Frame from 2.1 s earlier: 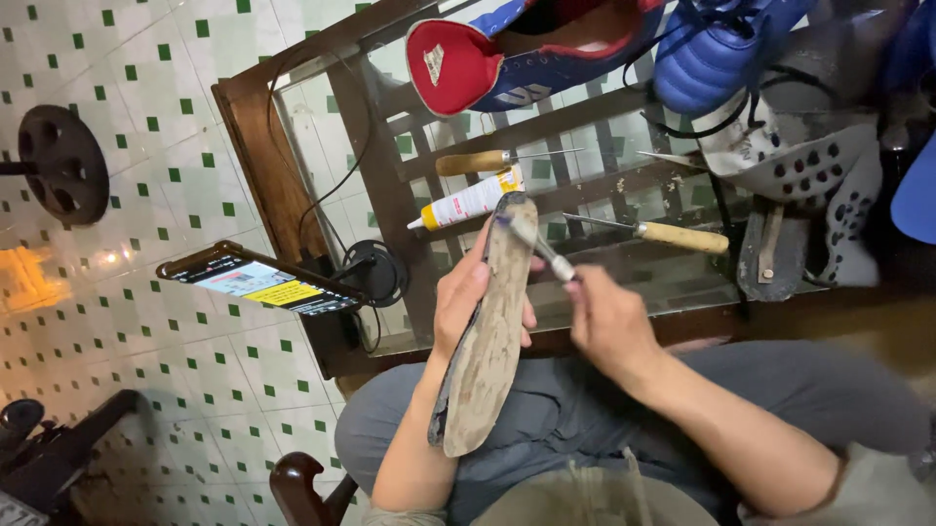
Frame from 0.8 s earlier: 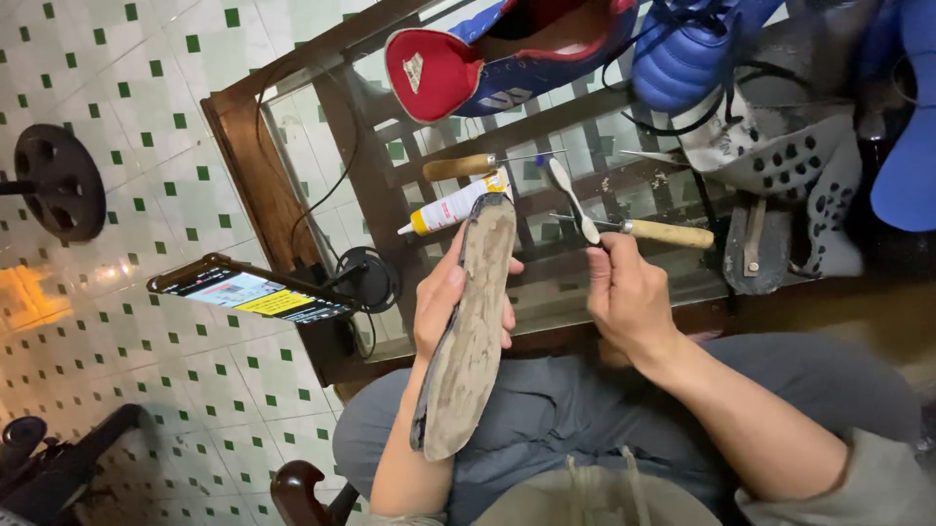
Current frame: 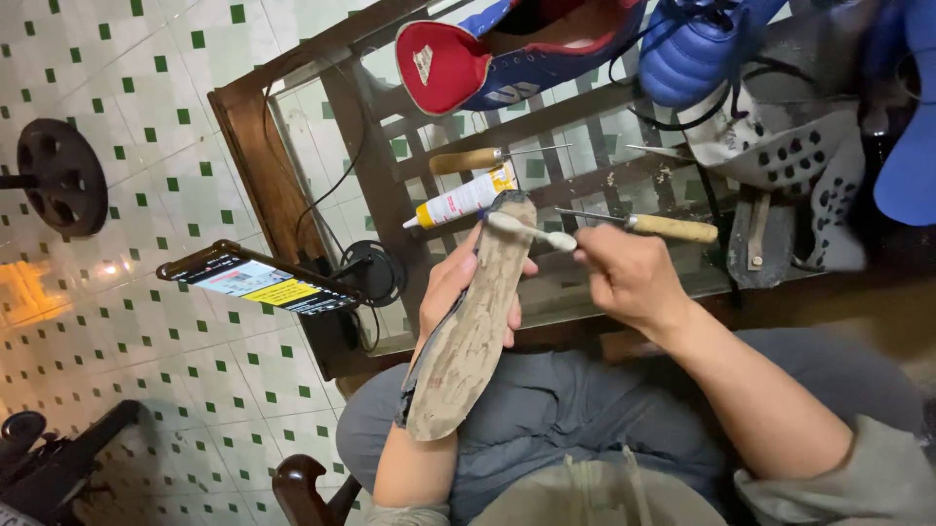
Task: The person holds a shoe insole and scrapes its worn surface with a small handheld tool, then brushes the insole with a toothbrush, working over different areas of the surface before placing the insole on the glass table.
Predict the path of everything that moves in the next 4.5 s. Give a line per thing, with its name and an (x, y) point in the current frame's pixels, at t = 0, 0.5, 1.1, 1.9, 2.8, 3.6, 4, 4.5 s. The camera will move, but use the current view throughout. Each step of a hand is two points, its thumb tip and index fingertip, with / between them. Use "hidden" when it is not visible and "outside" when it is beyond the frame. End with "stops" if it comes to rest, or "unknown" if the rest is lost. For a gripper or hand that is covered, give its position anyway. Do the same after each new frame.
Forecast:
worn beige shoe insole: (474, 321) (445, 302) (479, 304) (505, 308) (507, 312) stops
blue and white toothbrush: (557, 240) (569, 233) (566, 257) stops
awl with pale wooden handle: (638, 224) (638, 224) (639, 222) (613, 227) (613, 238) (613, 235) (600, 259) (602, 261)
left hand: (465, 256)/(502, 215) (420, 240)/(460, 198) (465, 242)/(504, 200) (496, 252)/(528, 205) (500, 257)/(531, 210) stops
right hand: (589, 257)/(580, 245) (596, 248)/(599, 246) (596, 222)/(603, 215) (587, 237)/(563, 215) (582, 240)/(563, 221) (584, 249)/(570, 218) (572, 277)/(554, 246) (576, 280)/(559, 246)

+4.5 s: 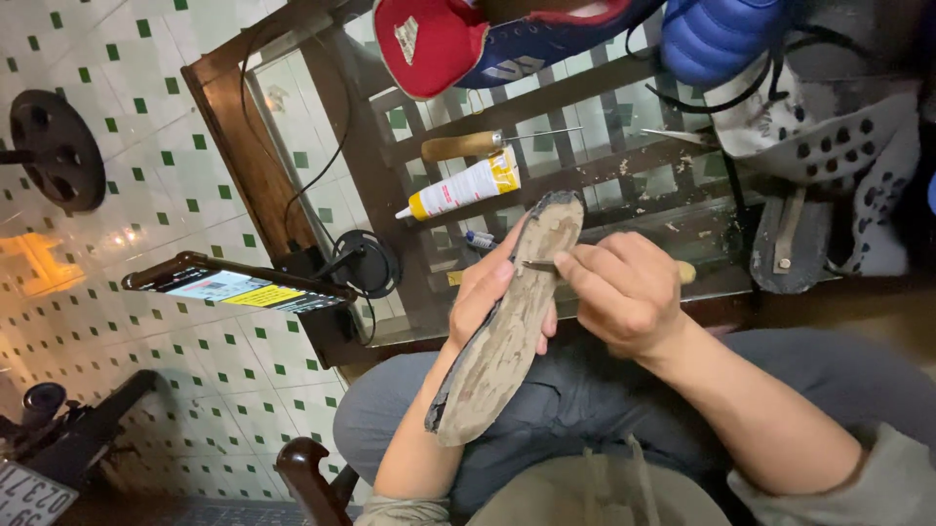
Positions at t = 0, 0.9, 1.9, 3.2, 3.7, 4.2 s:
awl with pale wooden handle: (610, 269) (619, 247) (621, 241) (614, 261) (616, 250) (618, 250)
right hand: (581, 286)/(563, 251) (589, 256)/(573, 230) (593, 249)/(580, 220) (579, 280)/(566, 244) (581, 266)/(571, 237) (581, 266)/(575, 233)

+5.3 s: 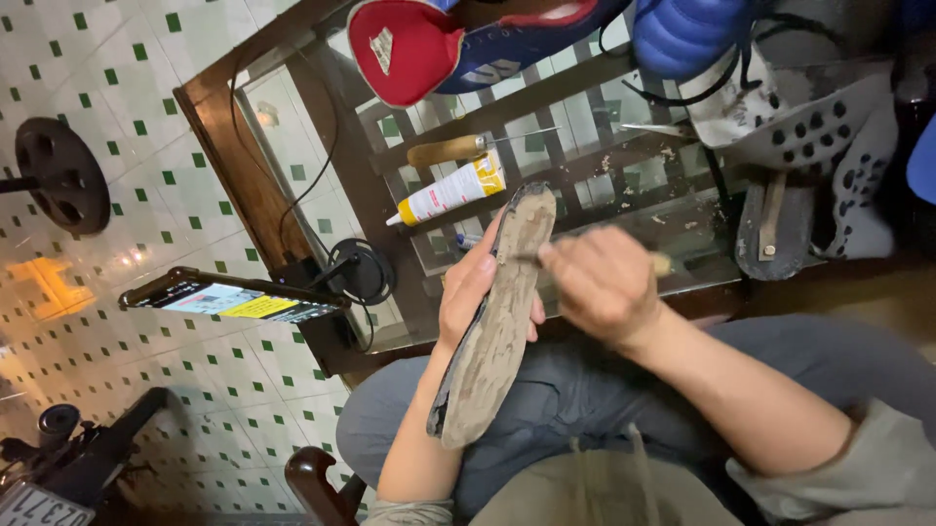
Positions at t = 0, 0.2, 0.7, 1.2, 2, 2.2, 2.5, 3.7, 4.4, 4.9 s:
awl with pale wooden handle: (592, 260) (599, 247) (601, 244) (597, 254) (597, 256) (600, 252) (598, 254) (601, 237) (589, 249) (593, 244)
right hand: (561, 268)/(547, 245) (570, 252)/(557, 227) (567, 251)/(556, 224) (567, 267)/(552, 237) (562, 266)/(551, 241) (563, 268)/(554, 240) (565, 253)/(553, 236) (580, 235)/(564, 213) (569, 251)/(551, 227) (567, 244)/(558, 220)

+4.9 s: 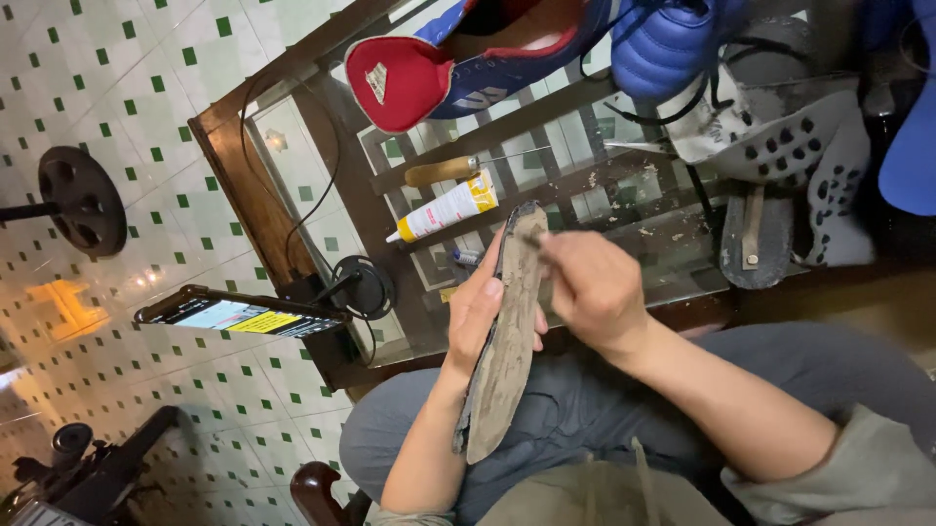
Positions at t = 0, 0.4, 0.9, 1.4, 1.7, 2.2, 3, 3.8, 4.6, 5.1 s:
worn beige shoe insole: (506, 335) (503, 333) (504, 332) (487, 310) (481, 292) (487, 285) (482, 276) (502, 321) (508, 328) (515, 321)
awl with pale wooden handle: (582, 260) (579, 262) (577, 276) (596, 248) (617, 243) (621, 244) (629, 238) (611, 252) (613, 279) (623, 268)
left hand: (494, 282)/(510, 226) (492, 280)/(508, 227) (489, 279)/(504, 224) (455, 266)/(497, 218) (498, 268)/(485, 228) (516, 261)/(495, 233) (512, 254)/(492, 234) (469, 257)/(537, 288) (500, 298)/(533, 257) (484, 344)/(549, 265)
right hand: (558, 261)/(548, 239) (554, 264)/(543, 239) (543, 270)/(539, 250) (562, 245)/(550, 231) (585, 249)/(554, 238) (586, 267)/(550, 248) (592, 262)/(557, 246) (574, 251)/(559, 233) (563, 285)/(537, 265) (575, 273)/(547, 247)

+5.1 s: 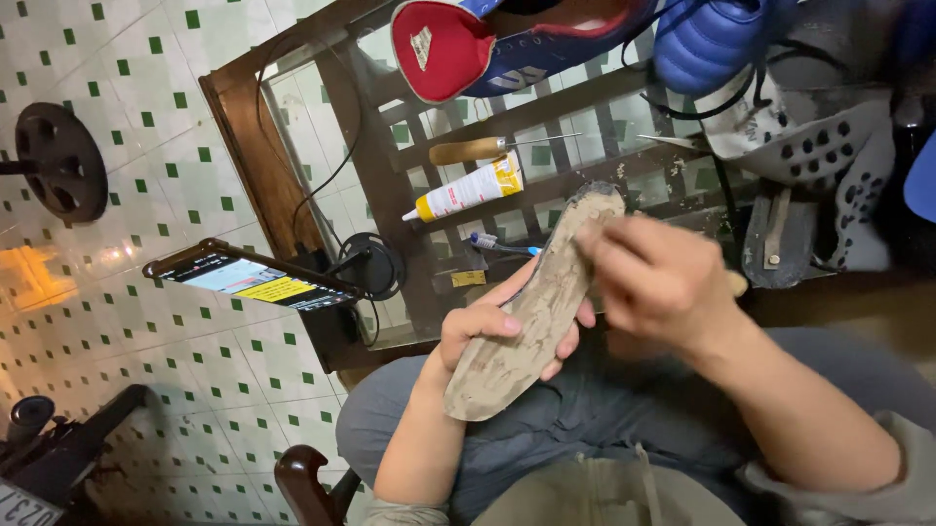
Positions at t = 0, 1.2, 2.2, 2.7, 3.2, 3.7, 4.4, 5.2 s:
worn beige shoe insole: (540, 304) (535, 310) (537, 310) (534, 310) (532, 309) (531, 310) (535, 309) (499, 289)
awl with pale wooden handle: (658, 259) (638, 284) (643, 274) (654, 258) (649, 270) (656, 256) (650, 270) (662, 217)
left hand: (508, 323)/(577, 252) (510, 331)/(575, 255) (514, 337)/(566, 245) (513, 336)/(564, 247) (507, 335)/(562, 248) (506, 332)/(564, 248) (505, 336)/(569, 251) (479, 303)/(527, 223)
right hand: (606, 261)/(582, 231) (588, 302)/(559, 275) (593, 278)/(572, 248) (606, 259)/(586, 231) (599, 285)/(576, 244) (608, 255)/(587, 227) (600, 275)/(576, 243) (585, 228)/(580, 200)

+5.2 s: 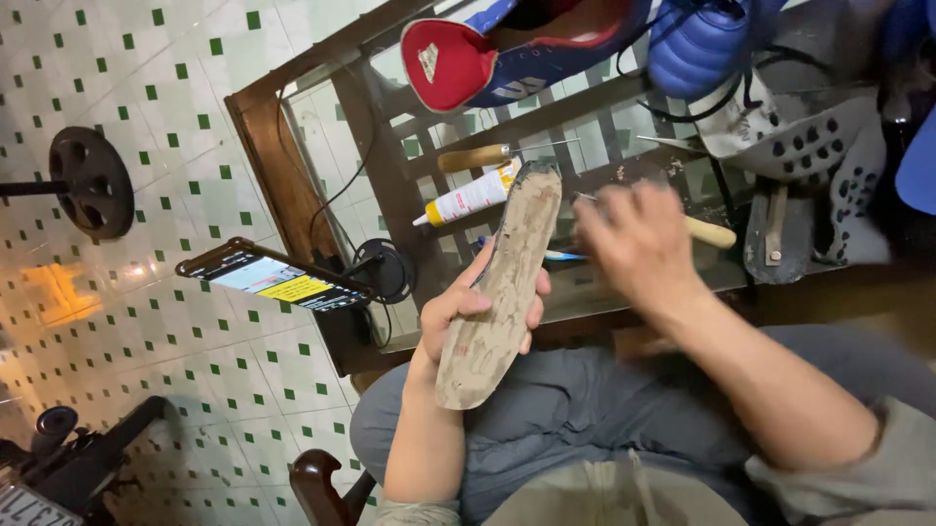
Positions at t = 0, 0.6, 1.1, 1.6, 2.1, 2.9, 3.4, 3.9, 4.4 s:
worn beige shoe insole: (502, 288) (493, 290) (503, 298) (505, 298) (502, 298) (499, 299) (493, 296) (471, 299) (490, 285)
blue and white toothbrush: (553, 256) (598, 258) (591, 226) (568, 247) (588, 227) (561, 272) (563, 262) (590, 216) (564, 242)
left hand: (482, 300)/(528, 226) (475, 307)/(512, 216) (480, 314)/(531, 230) (487, 321)/(526, 230) (486, 323)/(519, 227) (479, 322)/(514, 229) (469, 317)/(518, 230) (439, 315)/(505, 234) (467, 322)/(522, 244)
right hand: (584, 232)/(579, 204) (626, 262)/(616, 253) (609, 241)/(604, 233) (602, 256)/(587, 238) (594, 245)/(592, 234) (597, 277)/(575, 255) (594, 272)/(578, 257) (608, 251)/(589, 237) (573, 262)/(566, 249)

